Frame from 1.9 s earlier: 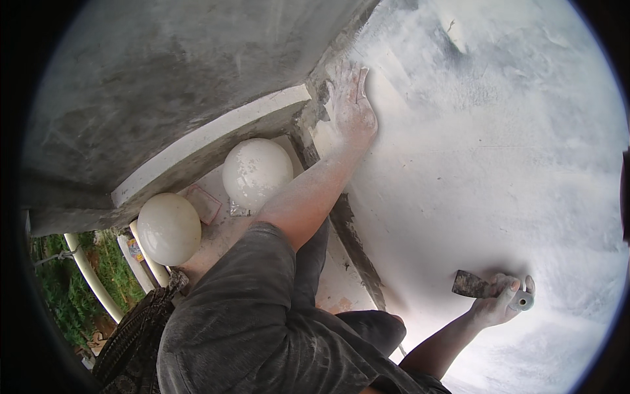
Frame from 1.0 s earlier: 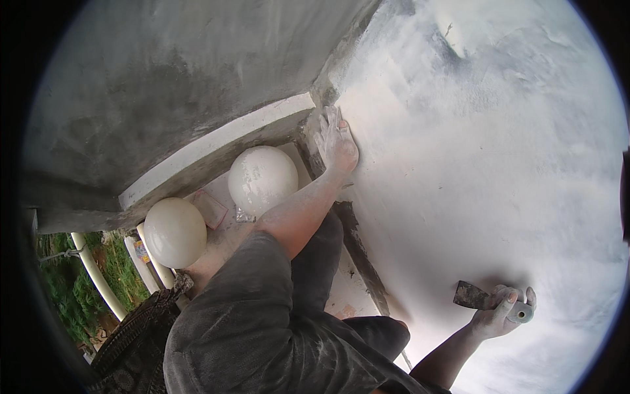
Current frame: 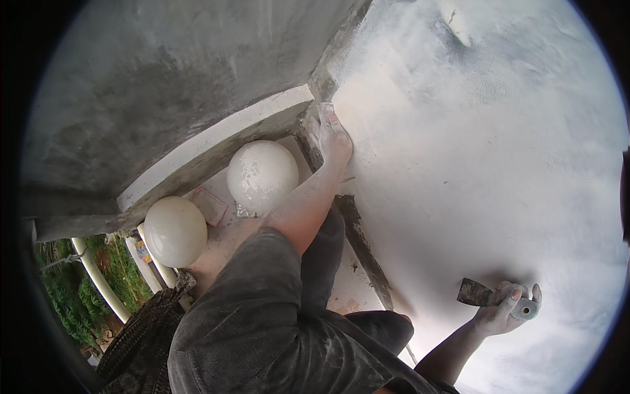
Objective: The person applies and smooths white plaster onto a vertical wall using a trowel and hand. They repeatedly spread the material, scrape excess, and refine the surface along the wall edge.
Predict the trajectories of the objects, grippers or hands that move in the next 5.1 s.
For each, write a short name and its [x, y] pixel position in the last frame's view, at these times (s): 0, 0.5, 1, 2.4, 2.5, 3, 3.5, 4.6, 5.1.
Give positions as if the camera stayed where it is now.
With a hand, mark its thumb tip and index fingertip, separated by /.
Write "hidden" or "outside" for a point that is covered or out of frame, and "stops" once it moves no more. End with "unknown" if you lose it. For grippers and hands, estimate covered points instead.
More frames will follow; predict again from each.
folded piece of sandpaper: [327, 110] [321, 130] [342, 112] [348, 104] [348, 105] [348, 105] [337, 119] [351, 107] [334, 116]
left hand: [334, 114]/[324, 103] [325, 131]/[321, 122] [346, 116]/[345, 100] [342, 118]/[346, 103] [340, 118]/[344, 103] [340, 116]/[346, 103] [340, 119]/[344, 106] stops

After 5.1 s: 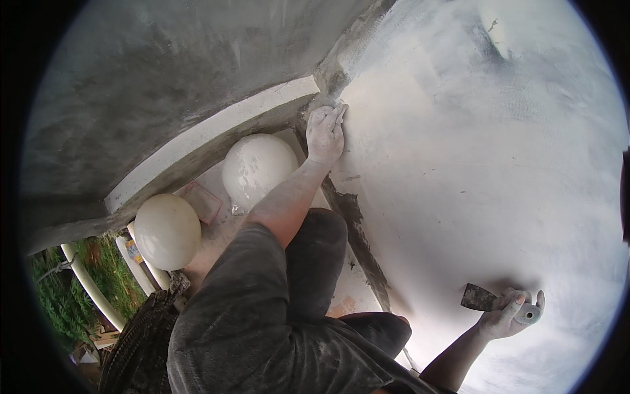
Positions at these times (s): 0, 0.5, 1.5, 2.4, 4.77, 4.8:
putty knife with pale blue handle: [499, 304] [497, 302] [495, 302] [494, 299] [326, 218] [328, 216]
folded piece of sandpaper: [341, 111] [319, 127] [411, 84] [411, 105] [336, 237] [339, 237]
left hand: [345, 113]/[348, 102] [318, 129]/[319, 128] [414, 99]/[404, 68] [411, 113]/[408, 83] [333, 231]/[330, 226] [336, 230]/[332, 226]
right hand: [520, 295]/[537, 290] [518, 291]/[534, 287] [506, 295]/[516, 286] [502, 288]/[520, 278] [334, 237]/[327, 213] [338, 238]/[331, 214]

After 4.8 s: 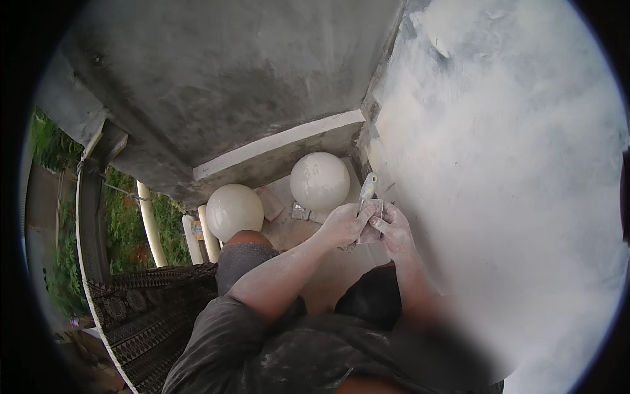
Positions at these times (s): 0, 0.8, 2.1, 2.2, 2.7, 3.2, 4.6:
putty knife with pale blue handle: [364, 200] [342, 142] [382, 160] [381, 160] [378, 154] [377, 147] [372, 150]
folded piece of sandpaper: [372, 220] [415, 87] [420, 59] [413, 113] [426, 40] [415, 137] [411, 132]
left hand: [370, 211]/[368, 214] [348, 130]/[354, 134] [392, 159]/[380, 152] [388, 158]/[376, 152] [388, 152]/[378, 150] [385, 146]/[375, 141] [381, 147]/[369, 141]
right hand: [371, 216]/[368, 200] [432, 97]/[415, 84] [427, 74]/[418, 59] [421, 112]/[415, 103] [429, 74]/[422, 60] [421, 131]/[416, 129] [415, 124]/[412, 121]

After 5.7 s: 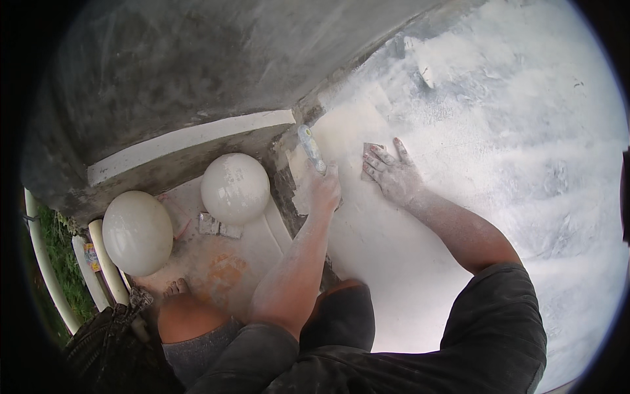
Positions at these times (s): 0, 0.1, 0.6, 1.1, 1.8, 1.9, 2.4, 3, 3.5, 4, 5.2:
putty knife with pale blue handle: [320, 165] [322, 160] [309, 167] [316, 164] [310, 162] [312, 158] [314, 162] [308, 161] [293, 183] [286, 173] [260, 175]
folded piece of sandpaper: [373, 160] [389, 113] [431, 62] [379, 159] [384, 114] [391, 104] [388, 74] [349, 109] [335, 118] [320, 170] [299, 191]
left hand: [333, 159]/[312, 155] [331, 159]/[316, 154] [323, 161]/[305, 158] [330, 159]/[314, 155] [324, 154]/[307, 151] [325, 154]/[304, 151] [324, 157]/[307, 149] [316, 159]/[307, 158] [301, 176]/[293, 179] [296, 169]/[288, 172] [270, 172]/[261, 171]
right hand: [378, 168]/[367, 157] [396, 127]/[387, 114] [416, 94]/[410, 77] [387, 165]/[372, 157] [390, 124]/[380, 111] [400, 118]/[389, 107] [392, 90]/[384, 73] [357, 122]/[347, 111] [340, 133]/[332, 118] [324, 157]/[315, 150] [297, 176]/[292, 167]

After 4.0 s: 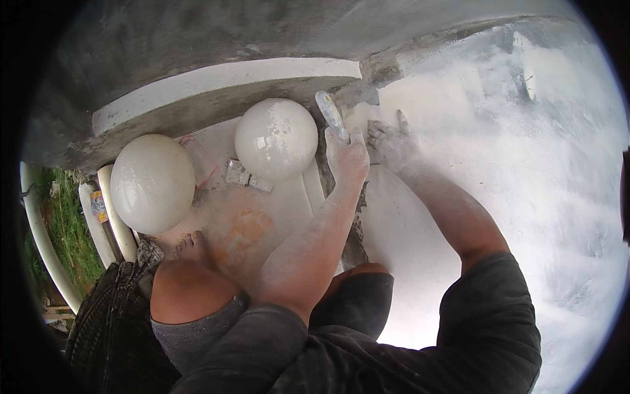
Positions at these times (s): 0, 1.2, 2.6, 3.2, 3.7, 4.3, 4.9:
putty knife with pale blue handle: [341, 133] [312, 131] [304, 133] [327, 209] [347, 253] [363, 230] [376, 235]
folded piece of sandpaper: [376, 136] [345, 152] hidden [342, 208] [341, 201] [339, 192] [349, 201]
left hand: [354, 132]/[343, 132] [325, 131]/[313, 126] [319, 131]/[312, 133] [342, 204]/[344, 208] [340, 261]/[340, 253] [346, 185]/[329, 174] [355, 212]/[352, 199]
right hand: [385, 124]/[375, 113] [347, 135]/[343, 123] [341, 217]/[340, 211] [346, 208]/[344, 203] [343, 252]/[345, 247] [367, 241]/[361, 226] [379, 247]/[376, 232]

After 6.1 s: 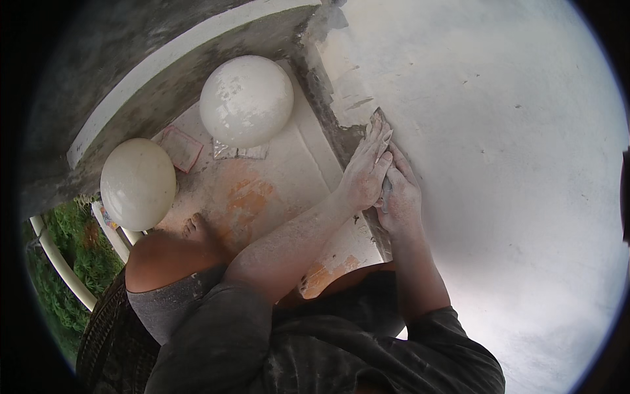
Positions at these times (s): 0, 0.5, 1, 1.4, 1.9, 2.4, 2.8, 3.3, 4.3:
putty knife with pale blue handle: [385, 169] [378, 157] [378, 157] [361, 144] [370, 154] [360, 155] [355, 150] [335, 145] [340, 153]
folded piece of sandpaper: [381, 132] [380, 131] [381, 131] [365, 120] [371, 132] [362, 135] [352, 134] [332, 128] [339, 140]
left hand: [386, 164]/[385, 136] [374, 147]/[376, 117] [378, 142]/[378, 109] [368, 140]/[365, 109] [369, 146]/[367, 116] [357, 145]/[356, 115] [352, 146]/[350, 119] [338, 140]/[339, 120] [344, 154]/[344, 138]
right hand: [390, 167]/[386, 148] [373, 152]/[374, 133] [376, 151]/[377, 132] [358, 154]/[366, 129] [367, 155]/[368, 138] [354, 151]/[356, 132] [350, 152]/[353, 136] [335, 148]/[337, 135] [342, 161]/[345, 149]

